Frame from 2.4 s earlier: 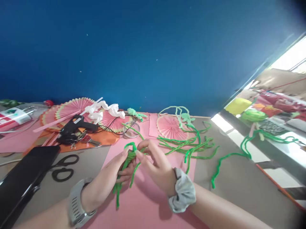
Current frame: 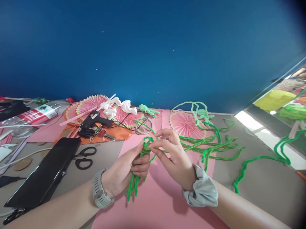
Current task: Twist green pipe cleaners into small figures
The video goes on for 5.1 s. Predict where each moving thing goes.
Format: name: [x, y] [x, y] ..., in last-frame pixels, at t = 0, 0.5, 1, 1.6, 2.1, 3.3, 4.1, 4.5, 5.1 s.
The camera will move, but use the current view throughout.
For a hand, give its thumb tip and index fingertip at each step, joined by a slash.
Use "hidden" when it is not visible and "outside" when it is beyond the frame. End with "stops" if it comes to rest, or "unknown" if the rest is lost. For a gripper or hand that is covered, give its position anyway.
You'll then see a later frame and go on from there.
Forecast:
green pipe cleaner figure: [142, 158] [141, 156] [141, 155] [141, 153] [139, 153] [141, 162] [142, 160] [134, 154] [135, 154]
olive green pipe cleaner: [155, 135] [155, 135] [155, 135] [155, 135] [155, 135] [155, 135] [155, 135] [155, 135] [165, 138]
left hand: [143, 142]/[146, 155] [140, 142]/[142, 152] [139, 142]/[145, 150] [139, 139]/[142, 154] [139, 140]/[144, 150] [142, 145]/[144, 172] [143, 146]/[147, 158] [134, 138]/[137, 158] [136, 138]/[140, 150]
right hand: [155, 147]/[149, 148] [155, 154]/[143, 147] [151, 160]/[141, 142] [156, 150]/[150, 138] [153, 154]/[145, 144] [152, 153]/[149, 150] [152, 155]/[147, 151] [152, 167]/[149, 162] [152, 155]/[147, 157]

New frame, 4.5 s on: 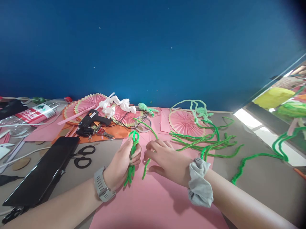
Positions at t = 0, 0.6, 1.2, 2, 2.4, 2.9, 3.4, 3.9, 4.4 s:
green pipe cleaner figure: [132, 153] [133, 152] [140, 158] [142, 157] [138, 155] [135, 152] [138, 154] [134, 151] [135, 153]
olive green pipe cleaner: [156, 137] [163, 136] [158, 134] [161, 146] [159, 138] [159, 147] [157, 144] [154, 143] [161, 150]
left hand: [132, 136]/[136, 156] [134, 137]/[139, 148] [142, 147]/[145, 155] [144, 146]/[149, 145] [137, 141]/[145, 149] [134, 137]/[141, 142] [135, 139]/[145, 148] [133, 138]/[141, 141] unknown
right hand: [151, 165]/[147, 160] [151, 153]/[146, 155] [155, 145]/[154, 147] [153, 147]/[152, 148] [152, 150]/[145, 147] [152, 147]/[148, 146] [154, 141]/[153, 146] [154, 142]/[151, 145] [153, 147]/[151, 150]

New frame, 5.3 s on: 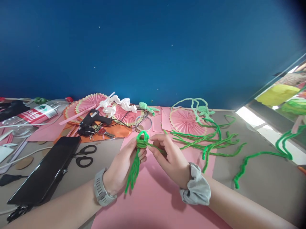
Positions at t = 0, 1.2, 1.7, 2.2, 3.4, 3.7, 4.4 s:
green pipe cleaner figure: [138, 155] [141, 157] [141, 158] [136, 156] [150, 156] [147, 153] [148, 153]
olive green pipe cleaner: [162, 151] [161, 153] [167, 135] [175, 135] [237, 163] [208, 157] [163, 147]
left hand: [139, 139]/[145, 146] [140, 143]/[145, 157] [141, 143]/[147, 162] [140, 143]/[142, 153] [152, 158]/[150, 157] [150, 155]/[148, 155] [149, 156]/[148, 154]
right hand: [152, 147]/[150, 141] [148, 150]/[152, 153] [150, 151]/[148, 148] [149, 151]/[148, 150] [158, 147]/[156, 154] [160, 153]/[153, 155] [158, 146]/[157, 149]

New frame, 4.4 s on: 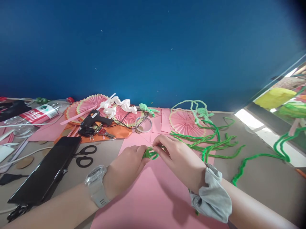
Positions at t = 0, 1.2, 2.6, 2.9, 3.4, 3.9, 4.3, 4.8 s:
green pipe cleaner figure: [148, 153] [150, 153] [144, 158] [143, 158] [142, 158] [153, 165] [154, 174] [148, 163]
olive green pipe cleaner: [163, 148] [185, 180] [179, 176] [180, 179] [172, 173] [174, 171] [177, 177] [153, 155]
left hand: [149, 157]/[147, 155] [150, 155]/[152, 152] [146, 143]/[153, 150] [144, 142]/[151, 152] [144, 142]/[145, 158] [153, 156]/[155, 156] [158, 168]/[160, 178] [153, 155]/[149, 163]
right hand: [158, 147]/[157, 149] [159, 148]/[154, 151] [153, 147]/[155, 157] [151, 150]/[151, 159] [155, 153]/[161, 160] [156, 155]/[159, 160] [154, 163]/[159, 168] [162, 156]/[148, 156]

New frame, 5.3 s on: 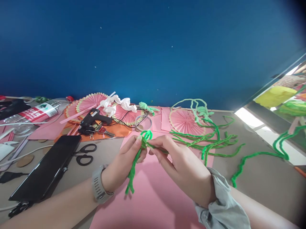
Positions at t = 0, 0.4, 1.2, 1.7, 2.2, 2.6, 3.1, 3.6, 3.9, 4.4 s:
green pipe cleaner figure: [139, 153] [136, 157] [136, 150] [143, 174] [147, 153] [147, 155] [140, 164] [140, 181] [141, 187] [144, 166]
olive green pipe cleaner: [157, 148] [140, 151] [142, 138] [144, 174] hidden hidden hidden hidden hidden hidden
left hand: [141, 139]/[145, 149] [140, 140]/[145, 160] [139, 135]/[143, 147] [148, 157]/[149, 173] [149, 150]/[145, 160] [146, 143]/[149, 159] [146, 150]/[148, 166] [152, 169]/[149, 185] [155, 168]/[153, 191] [147, 148]/[157, 165]
right hand: [156, 151]/[151, 148] [154, 157]/[158, 165] [164, 152]/[146, 139] [157, 169]/[162, 172] [156, 149]/[153, 153] [159, 146]/[151, 145] [154, 162]/[146, 149] [153, 192]/[143, 171] [154, 192]/[146, 176] [154, 164]/[150, 153]

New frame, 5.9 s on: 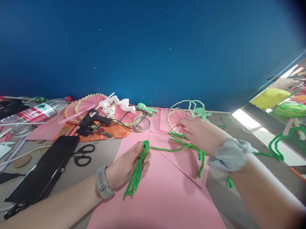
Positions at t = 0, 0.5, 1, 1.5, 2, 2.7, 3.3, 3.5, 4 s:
green pipe cleaner figure: [140, 162] [139, 160] [141, 159] [139, 159] [139, 157] [138, 156] [139, 157] [139, 157] [135, 158]
bright green pipe cleaner: [191, 144] [191, 144] [183, 145] [151, 138] [181, 144] [179, 144] [177, 145] [178, 146] [152, 157]
left hand: [142, 142]/[145, 155] [138, 140]/[145, 152] [144, 146]/[149, 149] [142, 144]/[149, 147] [137, 145]/[147, 154] [136, 144]/[146, 153] [138, 144]/[147, 150] [140, 144]/[146, 156] [134, 139]/[148, 145]
right hand: [182, 128]/[178, 128] [178, 133]/[176, 134] [180, 136]/[178, 138] [164, 136]/[164, 137] [155, 148]/[155, 149] [153, 148]/[152, 149] [151, 150]/[152, 153] [149, 153]/[149, 157] [159, 155]/[162, 166]

